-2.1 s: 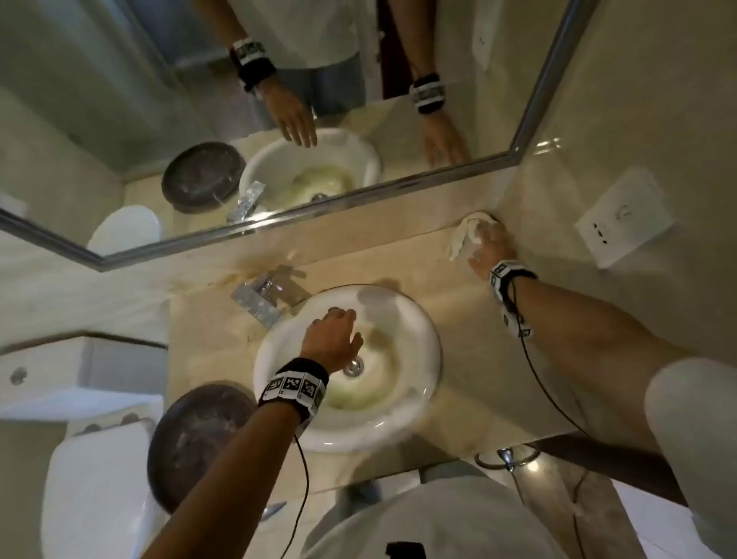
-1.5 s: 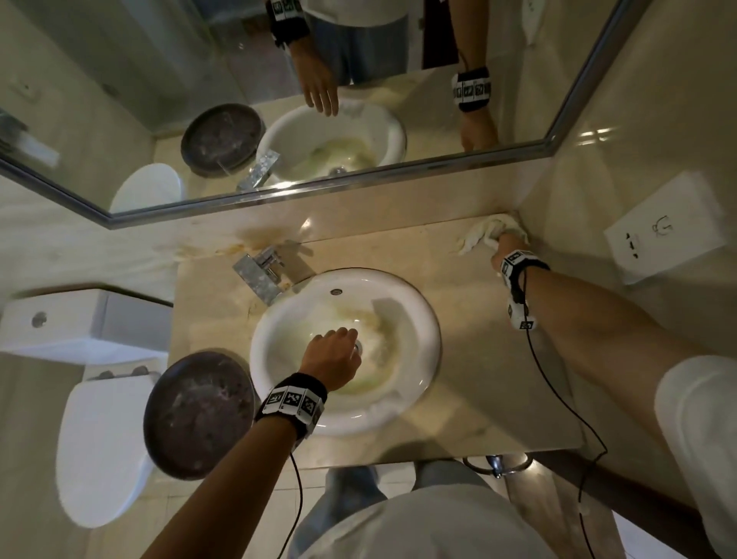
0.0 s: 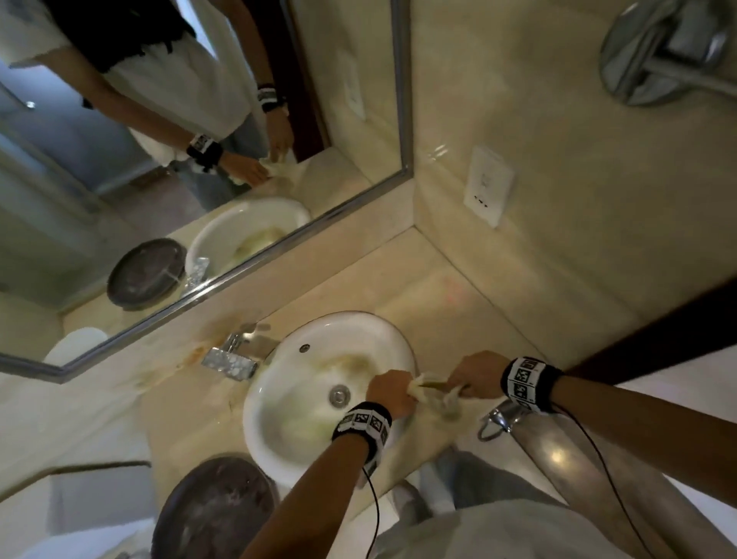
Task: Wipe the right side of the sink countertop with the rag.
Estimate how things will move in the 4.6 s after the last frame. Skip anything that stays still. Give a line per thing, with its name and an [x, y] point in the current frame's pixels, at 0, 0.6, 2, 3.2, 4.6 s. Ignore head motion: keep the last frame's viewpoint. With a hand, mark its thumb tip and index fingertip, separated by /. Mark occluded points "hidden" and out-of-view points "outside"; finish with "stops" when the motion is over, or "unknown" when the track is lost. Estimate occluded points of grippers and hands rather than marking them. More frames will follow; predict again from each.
white cloth rag: [434, 392] [466, 406] [446, 343] [423, 350] [461, 297]
left hand: [414, 395]/[405, 394] [440, 426]/[433, 402] [428, 366]/[427, 366] [407, 393]/[389, 388] [415, 397]/[392, 379]
right hand: [458, 390]/[451, 388] [493, 412]/[490, 394] [460, 347]/[455, 332] [436, 366]/[432, 346] [472, 311]/[468, 295]

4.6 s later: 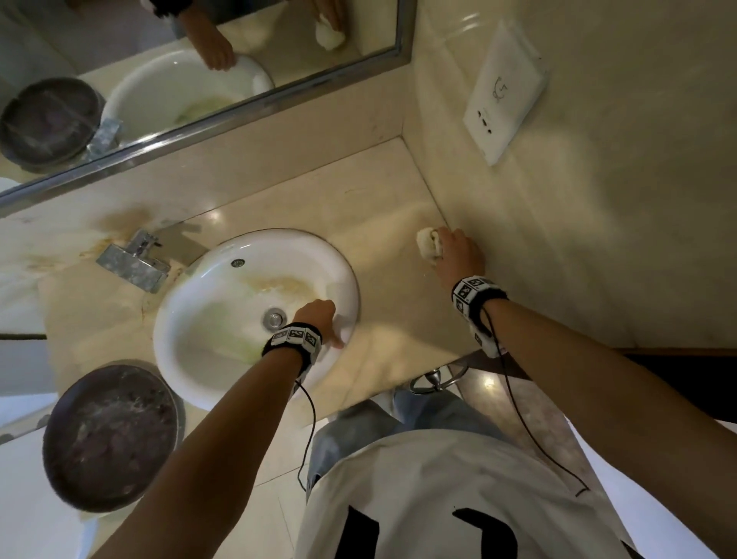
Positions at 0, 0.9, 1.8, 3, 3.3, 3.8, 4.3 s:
white cloth rag: [430, 243] [384, 279] [364, 272] [454, 289] [446, 271] [423, 236] [439, 256]
right hand: [437, 263]/[438, 242] [392, 295]/[391, 274] [381, 275]/[371, 266] [451, 286]/[471, 285] [443, 268]/[463, 267] [415, 236]/[439, 230] [439, 250]/[454, 248]

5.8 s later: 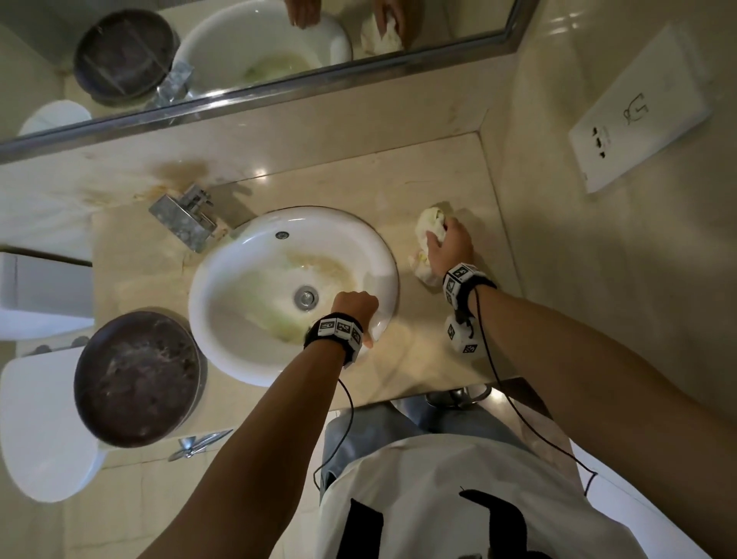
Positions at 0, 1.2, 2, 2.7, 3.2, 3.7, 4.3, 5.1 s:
white cloth rag: [428, 236] [409, 280] [421, 247] [504, 253] [478, 299] [458, 298] [419, 238] [450, 219]
left hand: [374, 347]/[362, 321] [375, 347]/[361, 320] [385, 308]/[371, 309] [378, 327]/[374, 305] [375, 342]/[370, 306] [378, 340]/[372, 305] [373, 336]/[369, 307] [383, 292]/[358, 269]
right hand: [429, 233]/[441, 228] [398, 299]/[431, 252] [420, 251]/[432, 226] [498, 271]/[503, 262] [471, 316]/[485, 296] [447, 319]/[478, 279] [406, 260]/[442, 218] [451, 225]/[467, 215]

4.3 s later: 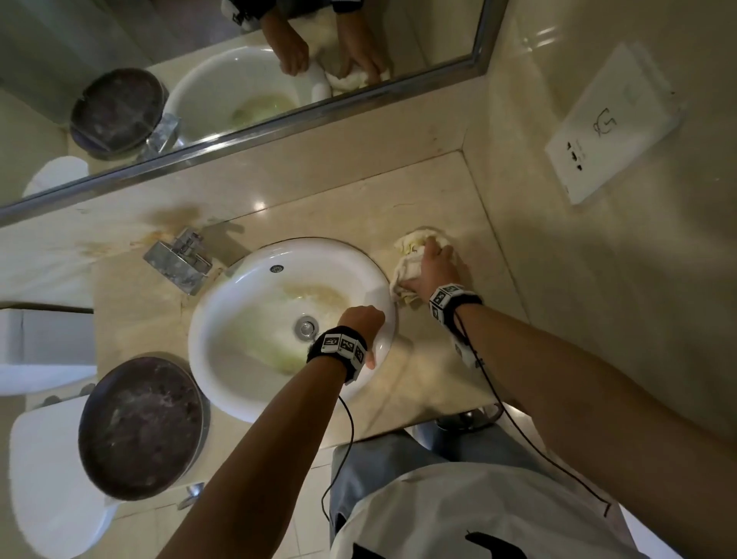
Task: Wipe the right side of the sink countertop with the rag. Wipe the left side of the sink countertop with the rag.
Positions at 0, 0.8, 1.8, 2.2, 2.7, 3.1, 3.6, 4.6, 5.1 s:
white cloth rag: [411, 260] [440, 239] [385, 241] [370, 226] [426, 221] [376, 225] [320, 221] [412, 328] [384, 254]
left hand: [373, 365]/[367, 335] [380, 318]/[353, 297] [383, 308]/[344, 249] [381, 309]/[344, 249] [381, 308]/[342, 250] [380, 307]/[344, 250] [379, 308]/[344, 250] [255, 315]/[250, 290] [207, 363]/[192, 352]
right hand: [401, 284]/[432, 238] [441, 245]/[456, 233] [380, 266]/[396, 234] [364, 244]/[377, 221] [421, 241]/[437, 228] [380, 245]/[388, 219] [327, 231]/[326, 211] [424, 355]/[428, 326] [393, 277]/[388, 244]

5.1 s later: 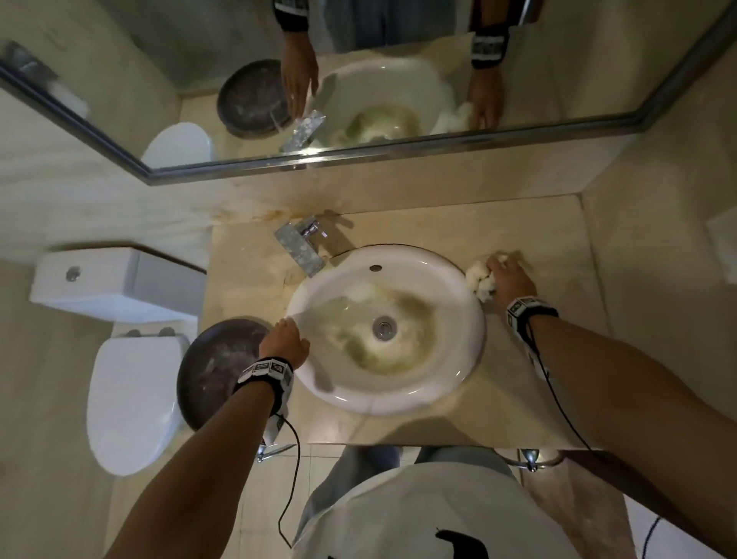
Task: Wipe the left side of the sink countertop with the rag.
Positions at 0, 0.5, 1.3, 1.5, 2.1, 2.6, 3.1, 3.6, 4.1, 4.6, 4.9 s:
white cloth rag: [483, 278] [406, 223] [327, 247] [329, 247] [313, 268] [277, 288] [267, 305] [207, 286] [191, 322] [189, 296] [209, 297]
left hand: [305, 339]/[291, 326] [294, 329]/[278, 315] [300, 333]/[289, 310] [298, 334]/[287, 308] [287, 339]/[288, 313] [266, 325]/[270, 306] [267, 321]/[254, 306] [225, 312]/[203, 298] [174, 316]/[202, 313] [191, 291]/[175, 282] [210, 299]/[204, 298]
right hand: [487, 302]/[488, 269] [423, 248]/[404, 230] [343, 266]/[319, 247] [341, 270]/[322, 245] [325, 287]/[320, 260] [290, 319]/[274, 302] [272, 311]/[272, 301] [227, 306]/[189, 282] [218, 336]/[183, 311] [259, 306]/[236, 279] [280, 313]/[264, 286]

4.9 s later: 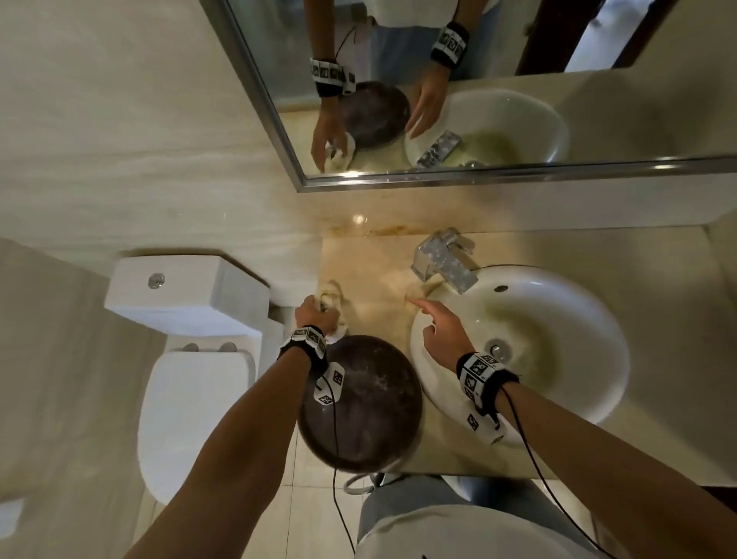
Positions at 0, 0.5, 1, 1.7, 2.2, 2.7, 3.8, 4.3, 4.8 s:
white cloth rag: [333, 310] [354, 300] [411, 293] [337, 291] [343, 270] [367, 247] [393, 239] [401, 238] [398, 259]
left hand: [336, 312]/[325, 312] [351, 306]/[346, 292] [416, 313]/[403, 294] [334, 283]/[327, 284] [342, 270]/[336, 272] [367, 253]/[363, 244] [390, 252]/[388, 231] [391, 248]/[398, 228] [385, 277]/[408, 260]
right hand: [432, 330]/[413, 301] [455, 326]/[439, 301] [495, 321]/[480, 296] [479, 327]/[465, 298] [495, 323]/[480, 299] [497, 310]/[481, 290] [509, 321]/[493, 300] [508, 326]/[492, 304] [502, 330]/[485, 308]

